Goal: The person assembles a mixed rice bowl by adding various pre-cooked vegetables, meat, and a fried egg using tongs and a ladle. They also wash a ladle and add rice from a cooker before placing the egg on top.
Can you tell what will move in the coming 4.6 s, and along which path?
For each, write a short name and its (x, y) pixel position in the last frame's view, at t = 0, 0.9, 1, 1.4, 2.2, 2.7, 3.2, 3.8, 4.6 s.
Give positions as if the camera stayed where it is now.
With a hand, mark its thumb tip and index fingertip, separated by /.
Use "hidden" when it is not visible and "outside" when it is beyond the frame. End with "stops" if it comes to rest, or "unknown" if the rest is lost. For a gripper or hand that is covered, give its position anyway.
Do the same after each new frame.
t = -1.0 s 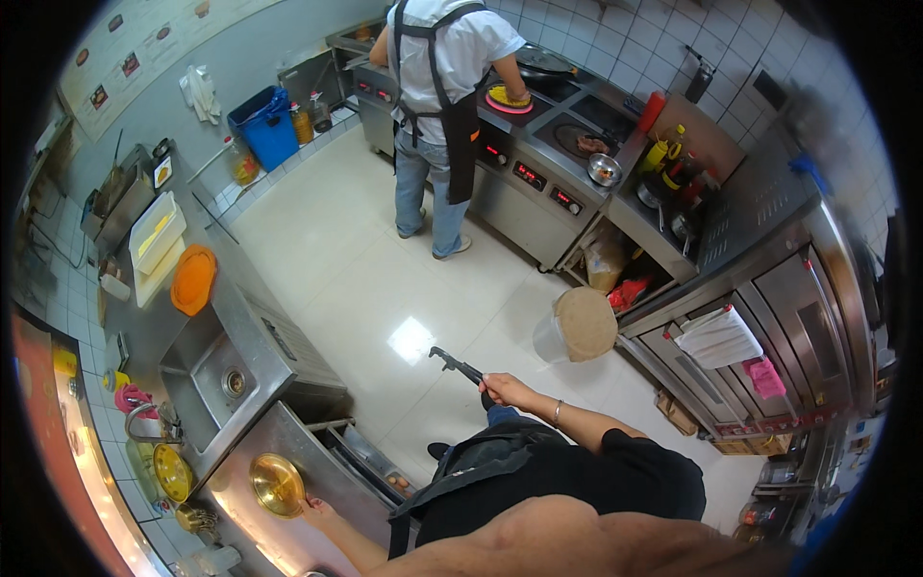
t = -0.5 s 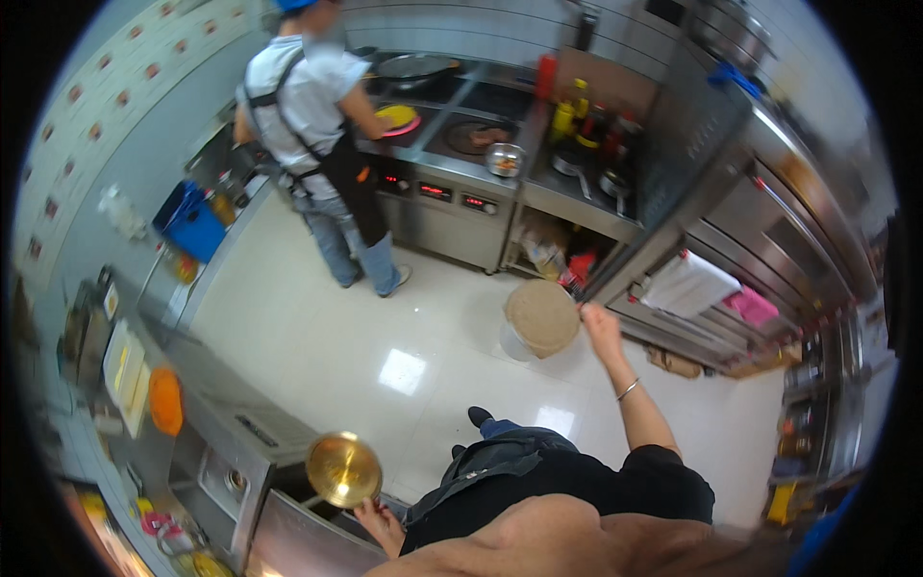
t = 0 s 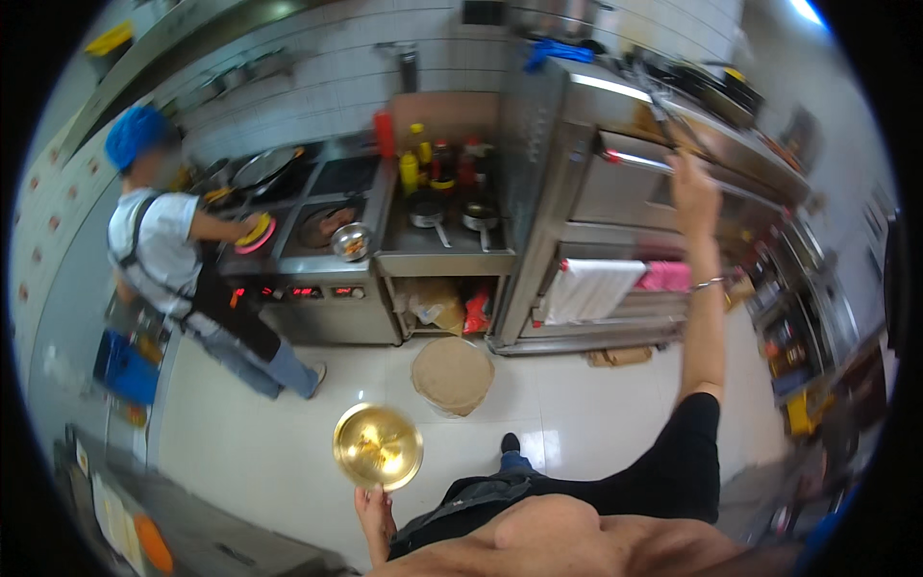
round gold metal plate: (378, 446) (362, 490) (344, 530) outside outside outside stops
left hand: (380, 486)/(372, 478) (391, 511)/(387, 513) (380, 543)/(376, 545) outside outside outside outside outside outside
right hand: (673, 159)/(680, 154) (567, 189)/(562, 179) (479, 297)/(471, 293) (324, 522)/(326, 516) (231, 504)/(229, 498) (236, 555)/(229, 554) (210, 569)/(207, 569) (109, 506)/(105, 506) (126, 520)/(126, 522)

